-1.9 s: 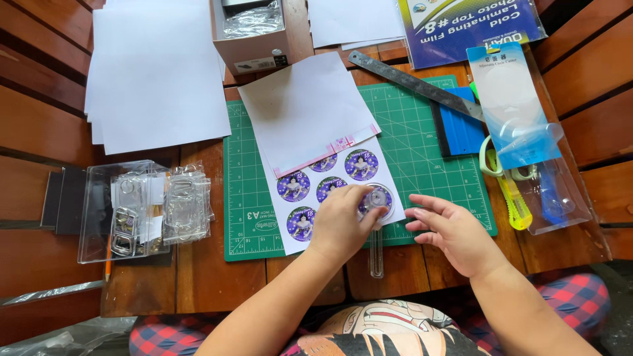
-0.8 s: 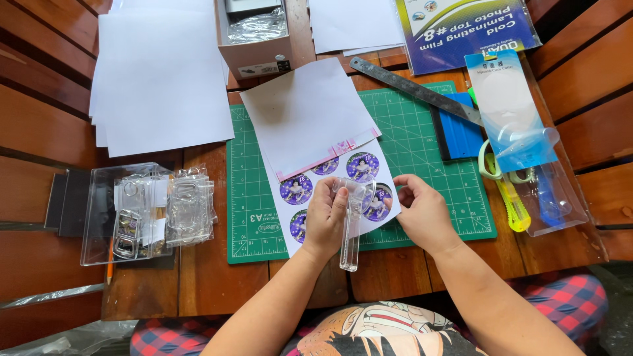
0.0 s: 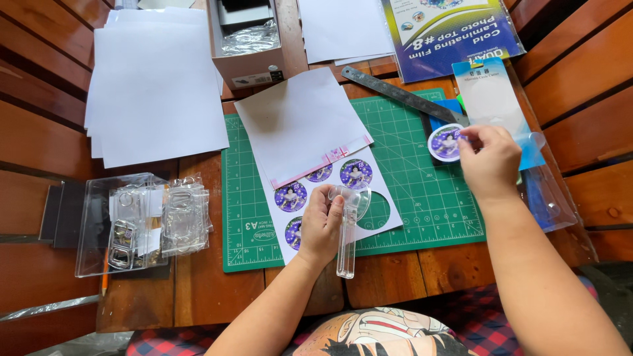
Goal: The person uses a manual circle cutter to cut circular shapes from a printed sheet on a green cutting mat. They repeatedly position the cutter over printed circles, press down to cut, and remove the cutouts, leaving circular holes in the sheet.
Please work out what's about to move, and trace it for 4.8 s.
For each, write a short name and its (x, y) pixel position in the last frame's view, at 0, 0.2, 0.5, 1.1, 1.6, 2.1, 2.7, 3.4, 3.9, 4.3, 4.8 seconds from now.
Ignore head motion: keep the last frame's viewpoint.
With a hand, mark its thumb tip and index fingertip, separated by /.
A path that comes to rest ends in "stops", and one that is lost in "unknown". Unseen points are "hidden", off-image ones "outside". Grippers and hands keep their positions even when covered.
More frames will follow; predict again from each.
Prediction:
clear plastic circle cutter: (351, 207) (351, 207) (351, 207) (349, 206) (323, 193) (332, 225) stops
sheet printed with purple circles: (320, 183) (320, 183) (320, 183) (318, 183) (333, 170) (331, 176) stops
round purple cutout with white back: (448, 142) (456, 131) (442, 150) stops
left hand: (339, 198)/(340, 191) (338, 198)/(339, 192) (336, 198)/(337, 192) (333, 194)/(335, 189) (322, 186)/(309, 172) (338, 223)/(328, 205) (338, 232)/(331, 213) (318, 238)/(318, 214) stops
right hand: (463, 140)/(464, 132) (471, 132)/(471, 131) (434, 165)/(432, 166) (380, 188)/(379, 179) (393, 160)/(389, 152) (397, 187)/(398, 181) (377, 206)/(376, 199) (354, 235)/(352, 214) stops

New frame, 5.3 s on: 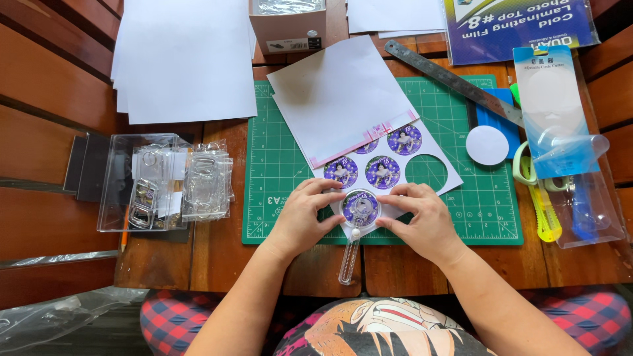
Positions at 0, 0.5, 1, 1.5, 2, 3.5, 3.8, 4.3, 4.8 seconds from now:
clear plastic circle cutter: (360, 211) (360, 211) (360, 210) (360, 211) (362, 212) (355, 198) (325, 240) (341, 203) (359, 184)
white paper with pink edge strip: (342, 100) (342, 100) (342, 100) (342, 100) (342, 100) (342, 100) (342, 100) (342, 100) (355, 87)
left hand: (343, 219)/(346, 196) (342, 218)/(346, 196) (343, 218)/(346, 197) (342, 219)/(346, 197) (356, 203)/(359, 196) (375, 251)/(398, 237) (379, 238)/(386, 235) (369, 223)/(370, 217) (367, 204)/(365, 215)
right hand: (378, 220)/(380, 200) (379, 220)/(379, 201) (378, 219)/(380, 201) (378, 220)/(379, 200) (380, 223)/(378, 204) (313, 255)/(347, 230) (317, 266)/(302, 244) (294, 206)/(293, 176) (321, 157)/(328, 153)

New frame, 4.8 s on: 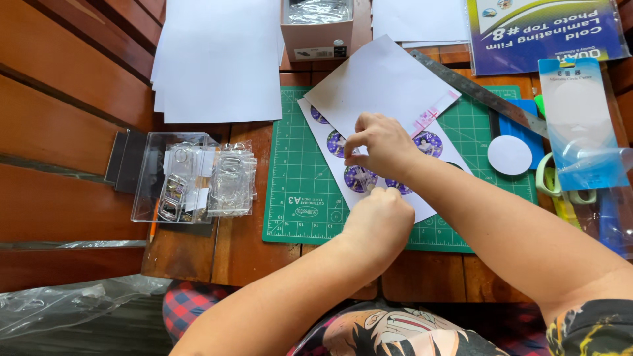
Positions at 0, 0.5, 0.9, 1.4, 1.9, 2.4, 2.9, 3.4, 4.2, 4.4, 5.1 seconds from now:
clear plastic circle cutter: (383, 189) (401, 172) (418, 196) (399, 222) (390, 225) (386, 221) (390, 219) (389, 217) (386, 210) (386, 208) (349, 185)
sheet printed with purple circles: (348, 163) (348, 163) (348, 163) (348, 163) (348, 163) (348, 163) (348, 163) (348, 163) (393, 154) (391, 156) (374, 143)
white paper with pink edge strip: (383, 94) (405, 90) stops
left hand: (391, 208)/(388, 218) (395, 192)/(396, 205) (393, 192)/(393, 199) (378, 202)/(400, 197) (376, 201)/(396, 197) (377, 201)/(396, 195) (390, 208)/(393, 195) (387, 206)/(393, 204) (397, 235)/(395, 184) (395, 223)/(390, 186) (363, 195)/(362, 168)
right hand: (345, 161)/(353, 157) (387, 155)/(396, 153) (428, 184)/(440, 184) (443, 245)/(445, 238) (421, 287)/(410, 273) (357, 284)/(357, 272) (331, 243)/(333, 241) (436, 230)/(432, 218) (450, 186)/(450, 192) (427, 207)/(436, 195) (379, 222)/(391, 190)

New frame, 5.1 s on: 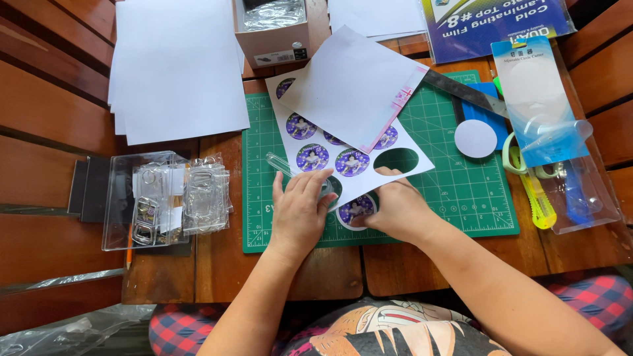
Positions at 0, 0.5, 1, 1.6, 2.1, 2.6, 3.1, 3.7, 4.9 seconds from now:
clear plastic circle cutter: (320, 188) (319, 187) (321, 192) (322, 190) (318, 192) (315, 188) (300, 180) (298, 175) (313, 190)
sheet printed with purple circles: (337, 144) (335, 143) (336, 147) (336, 147) (336, 147) (333, 149) (335, 148) (345, 158) (347, 183)
white paper with pink edge strip: (355, 88) (355, 88) (355, 88) (355, 88) (355, 88) (355, 88) (355, 88) (355, 88) (360, 125)
round purple cutout with white back: (357, 211) (357, 211) (501, 128) (474, 137) stops
left hand: (335, 196)/(331, 170) (333, 193)/(328, 167) (334, 197)/(329, 175) (332, 195)/(322, 176) (334, 195)/(322, 177) (331, 194)/(318, 174) (315, 179)/(299, 166) (307, 177)/(287, 162) (329, 194)/(316, 176)
right hand: (354, 221)/(363, 188) (365, 215)/(361, 202) (503, 136)/(509, 138) (463, 158)/(476, 139) (394, 161)/(404, 142) (402, 157)/(400, 144) (398, 167)/(393, 154) (405, 176)/(399, 165) (390, 143)/(417, 88)

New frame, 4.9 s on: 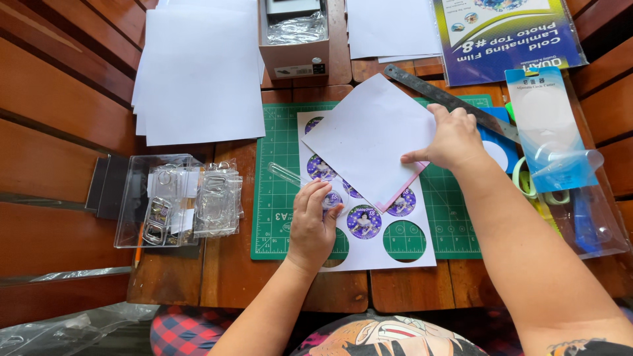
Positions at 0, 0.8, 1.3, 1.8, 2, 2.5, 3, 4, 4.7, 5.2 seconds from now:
clear plastic circle cutter: (326, 200) (327, 199) (363, 218) stops
white paper with pink edge strip: (377, 139) (357, 131) stops
left hand: (342, 205)/(330, 187) (342, 204)/(330, 186) (377, 226)/(367, 205) (379, 229)/(366, 198) (359, 235)/(342, 205) (353, 237)/(345, 214) stops
right hand: (403, 159)/(432, 107) (388, 150)/(420, 114) (391, 212)/(382, 188) (382, 236)/(378, 205) (381, 236)/(378, 205) (379, 235)/(377, 204) stops

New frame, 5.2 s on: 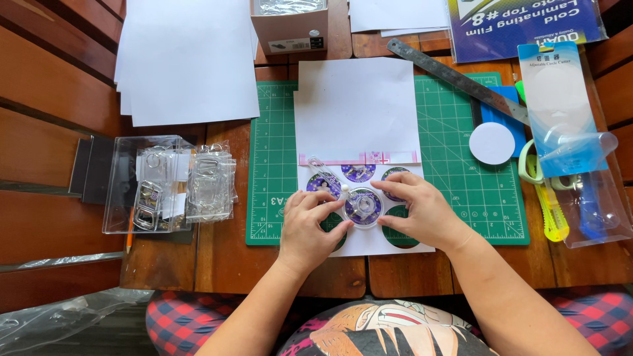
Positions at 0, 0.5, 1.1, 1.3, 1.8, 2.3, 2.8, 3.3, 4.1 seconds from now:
clear plastic circle cutter: (361, 206) (361, 205) (361, 205) (361, 205) (362, 205) (362, 205) (361, 205) (359, 196) (317, 169)
left hand: (351, 222)/(344, 201) (350, 222)/(344, 203) (350, 223)/(343, 201) (350, 223)/(344, 201) (351, 222)/(345, 202) (352, 222)/(344, 202) (355, 218)/(346, 200) (372, 213)/(371, 213) (367, 186)/(369, 196)
right hand: (378, 220)/(373, 187) (380, 221)/(371, 193) (378, 221)/(370, 192) (378, 222)/(371, 191) (377, 224)/(372, 192) (377, 223)/(372, 193) (379, 222)/(375, 195) (375, 201)/(375, 187) (315, 179)/(307, 157)

